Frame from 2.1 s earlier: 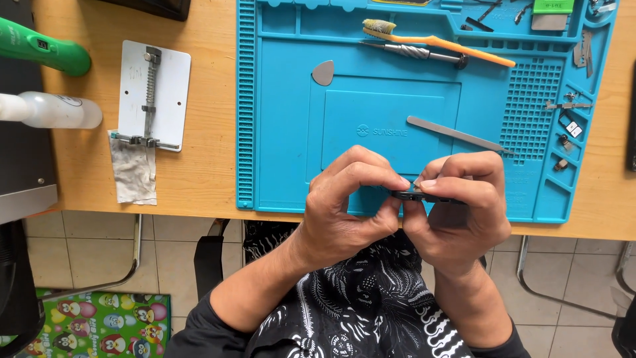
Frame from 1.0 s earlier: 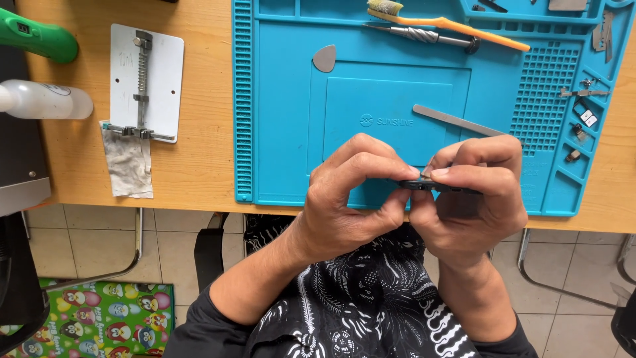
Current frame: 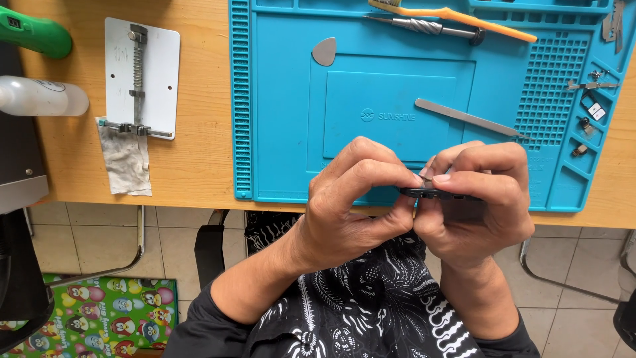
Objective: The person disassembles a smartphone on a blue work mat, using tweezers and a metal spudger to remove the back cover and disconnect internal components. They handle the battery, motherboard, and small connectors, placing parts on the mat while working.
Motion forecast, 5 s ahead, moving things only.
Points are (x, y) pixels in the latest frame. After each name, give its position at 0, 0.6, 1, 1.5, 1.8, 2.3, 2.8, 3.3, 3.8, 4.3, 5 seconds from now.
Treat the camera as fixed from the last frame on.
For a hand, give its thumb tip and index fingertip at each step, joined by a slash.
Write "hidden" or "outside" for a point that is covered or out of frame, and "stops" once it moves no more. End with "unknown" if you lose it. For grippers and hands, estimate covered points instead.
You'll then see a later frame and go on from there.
opened smartphone with exposed battery: (443, 196) (443, 196) (444, 191) (445, 195) (446, 195) (435, 155) (408, 210) (303, 143) (349, 128) (350, 112) (343, 104)
silver metal tweezers: (469, 118) (469, 118) (469, 118) (469, 118) (469, 118) (463, 116) (458, 114) (455, 113) (603, 54) (513, 67) (472, 106)
left hand: (413, 187)/(414, 181) (414, 187)/(414, 180) (415, 184)/(413, 174) (415, 188)/(412, 176) (415, 191)/(413, 177) (410, 168)/(409, 150) (397, 202)/(398, 169) (312, 118)/(327, 97) (364, 128)/(364, 89) (362, 146)/(365, 89) (340, 135)/(329, 74)
right hand: (427, 174)/(444, 183) (425, 176)/(445, 183) (429, 172)/(446, 178) (430, 172)/(448, 181) (430, 175)/(450, 181) (433, 158)/(480, 100) (421, 185)/(455, 118) (463, 125)/(468, 110) (522, 50)/(532, 40) (439, 61)/(418, 62) (407, 98)/(399, 91)

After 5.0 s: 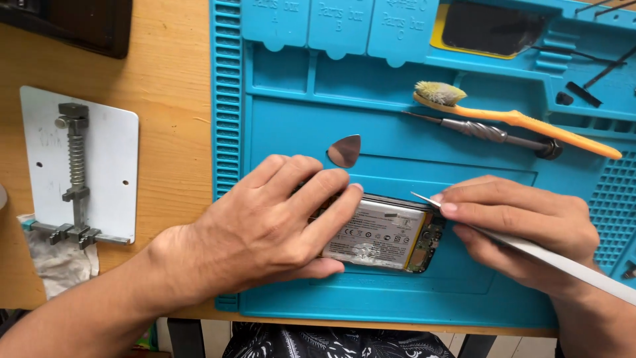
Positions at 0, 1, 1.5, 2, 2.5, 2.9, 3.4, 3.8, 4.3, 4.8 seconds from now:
silver metal tweezers: (542, 255) (544, 263) (551, 263) (555, 262) (558, 271) (573, 258) (569, 226) (582, 219) (556, 215) (547, 226)
left hand: (359, 273)/(350, 186) (359, 269)/(356, 187) (357, 267)/(355, 187) (357, 267)/(356, 188) (356, 266)/(356, 188) (355, 266)/(356, 188) (402, 263)/(435, 263) (379, 267)/(429, 257) (386, 261)/(430, 255) (390, 264)/(427, 253)
right hand: (453, 225)/(441, 213) (452, 239)/(437, 227) (470, 243)/(452, 232) (471, 228)/(455, 236) (474, 236)/(457, 236) (483, 228)/(465, 230) (505, 204)/(482, 192) (544, 216)/(488, 198) (499, 212)/(490, 218) (487, 222)/(484, 227)

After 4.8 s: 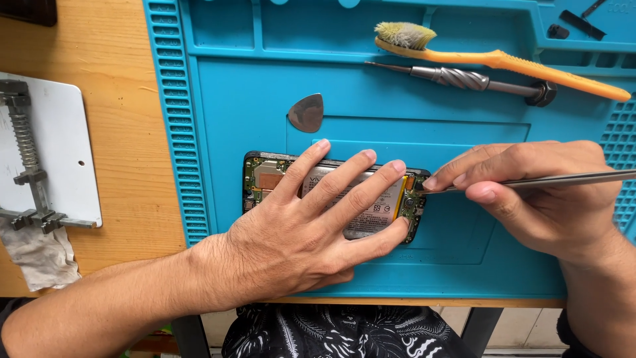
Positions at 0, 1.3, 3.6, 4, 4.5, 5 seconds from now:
opened smartphone with exposed battery: (335, 197) (329, 207) (329, 207) (329, 207) (373, 210) (360, 219)
silver metal tweezers: (537, 182) (582, 149) (450, 118) stops
small dark camera module with connector: hidden hidden outside (247, 128) hidden hidden
left hand: (367, 235)/(404, 221) (164, 149)/(169, 128) outside (247, 149)/(234, 140) (279, 197)/(291, 194) (277, 205)/(270, 221)
right hand: (471, 183)/(470, 190) (572, 161)/(560, 124) unknown

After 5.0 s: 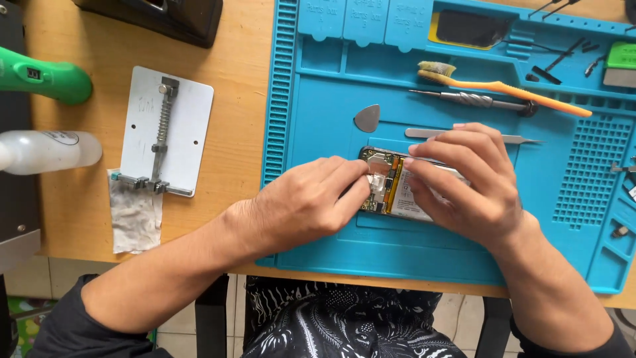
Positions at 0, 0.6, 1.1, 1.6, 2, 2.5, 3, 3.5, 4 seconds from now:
left hand: (361, 175)/(350, 190) (358, 173)/(363, 171) (351, 188)/(350, 181) (350, 191)/(343, 184) (352, 190)/(346, 184) (346, 192)/(363, 178) (346, 190)/(375, 169) (356, 211)/(381, 172) (352, 224)/(382, 186)
right hand: (411, 173)/(410, 166) (395, 192)/(392, 181) (396, 194)/(384, 179) (380, 191)/(364, 176) (381, 189)/(366, 179) (442, 165)/(412, 159) (436, 167)/(408, 160) (438, 163)/(410, 156) (444, 157)/(416, 153)

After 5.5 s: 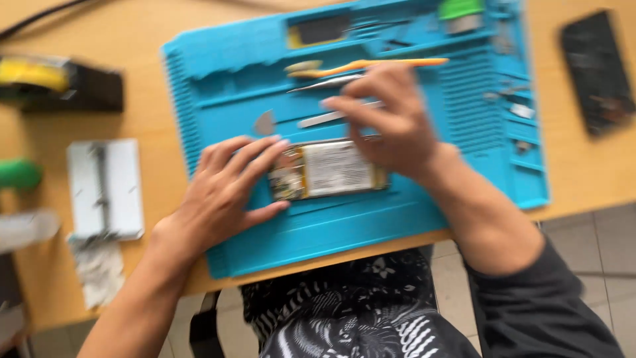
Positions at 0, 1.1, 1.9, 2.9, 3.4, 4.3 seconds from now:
small black and copper camera module: (523, 146) (531, 159) (383, 262) (375, 256) (321, 245) (286, 185)
left hand: (287, 203)/(283, 145) (301, 207)/(296, 150) (376, 273)/(379, 259) (360, 260)/(362, 251) (308, 240)/(314, 241) (276, 179)/(287, 178)
right hand: (352, 103)/(328, 103) (529, 163)/(537, 158) (402, 260)/(401, 248) (384, 264)/(393, 256) (375, 249)/(366, 231) (365, 159)/(363, 142)

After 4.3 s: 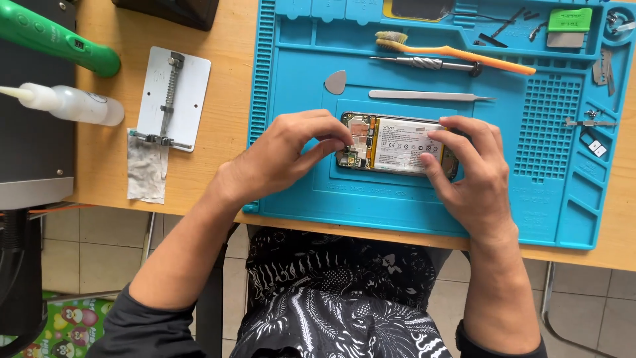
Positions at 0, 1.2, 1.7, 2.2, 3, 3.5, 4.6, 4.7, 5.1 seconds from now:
small black and copper camera module: (347, 148) (367, 199) (351, 188) hidden hidden hidden hidden hidden hidden
left hand: (340, 140)/(352, 142) (363, 208)/(369, 188) (351, 198)/(354, 181) (334, 153)/(341, 156) (341, 157)/(345, 154) (338, 157)/(345, 153) (336, 162)/(346, 152) (337, 161)/(347, 152) (332, 162)/(345, 153)
right hand: (427, 149)/(431, 132) (367, 206)/(371, 194) (352, 189)/(356, 186) (376, 162)/(376, 157) (371, 166)/(369, 159) (368, 166)/(364, 158) (365, 168)/(360, 155) (365, 169)/(360, 156) (366, 169)/(365, 150)

